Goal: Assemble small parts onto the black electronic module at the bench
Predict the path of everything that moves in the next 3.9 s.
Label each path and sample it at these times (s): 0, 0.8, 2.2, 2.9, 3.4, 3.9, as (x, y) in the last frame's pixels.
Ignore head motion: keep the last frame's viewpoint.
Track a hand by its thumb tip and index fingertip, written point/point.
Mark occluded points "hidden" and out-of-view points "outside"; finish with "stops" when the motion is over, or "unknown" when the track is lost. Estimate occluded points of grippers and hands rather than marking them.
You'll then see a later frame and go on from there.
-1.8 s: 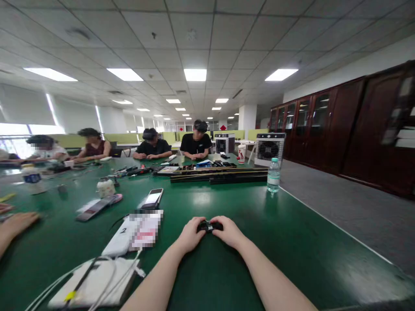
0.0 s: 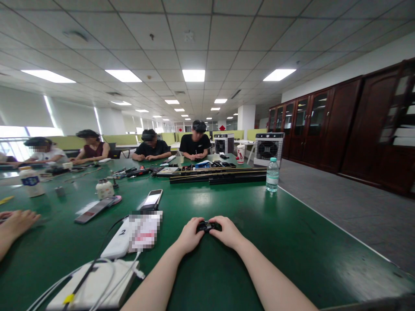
right hand: (212, 232)/(208, 223) (211, 233)/(208, 224) (220, 217)/(218, 210) (225, 211)/(222, 205) stops

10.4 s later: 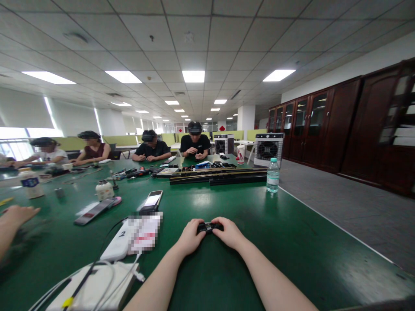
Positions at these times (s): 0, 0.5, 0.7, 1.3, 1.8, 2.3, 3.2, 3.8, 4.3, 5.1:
small black part: hidden hidden hidden hidden hidden (217, 217) (224, 207) (224, 207) (221, 214) (210, 222)
right hand: (215, 231)/(210, 224) (213, 228)/(210, 222) (210, 232)/(207, 224) (211, 234)/(207, 229) (211, 230)/(208, 227) (218, 220)/(214, 216) (224, 210)/(221, 205) (224, 210)/(222, 204) (220, 216)/(217, 212) (211, 226)/(208, 222)

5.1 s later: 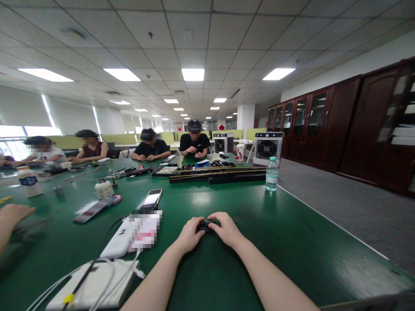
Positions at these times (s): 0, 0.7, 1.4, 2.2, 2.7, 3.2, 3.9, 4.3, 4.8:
right hand: (210, 224)/(207, 220) (209, 229)/(205, 226) (212, 233)/(207, 226) (216, 230)/(211, 221) (216, 228)/(211, 221) stops

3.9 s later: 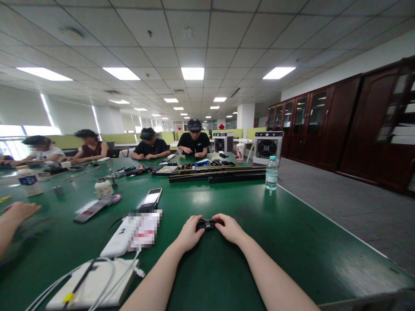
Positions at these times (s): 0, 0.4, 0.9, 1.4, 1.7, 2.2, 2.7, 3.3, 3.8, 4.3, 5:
small black part: hidden hidden hidden hidden hidden hidden hidden (218, 213) (224, 206) stops
right hand: (216, 225)/(211, 220) (217, 225)/(211, 221) (217, 224)/(211, 221) (216, 223)/(211, 220) (210, 227)/(207, 222) (210, 232)/(207, 225) (211, 227)/(208, 224) (218, 216)/(215, 212) (223, 209)/(221, 204) stops

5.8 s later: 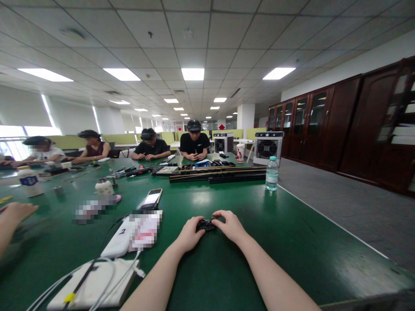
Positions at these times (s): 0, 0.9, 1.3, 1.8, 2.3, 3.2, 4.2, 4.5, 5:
right hand: (214, 221)/(212, 216) (209, 230)/(207, 225) (210, 230)/(207, 226) (215, 230)/(210, 220) (216, 228)/(212, 220) stops

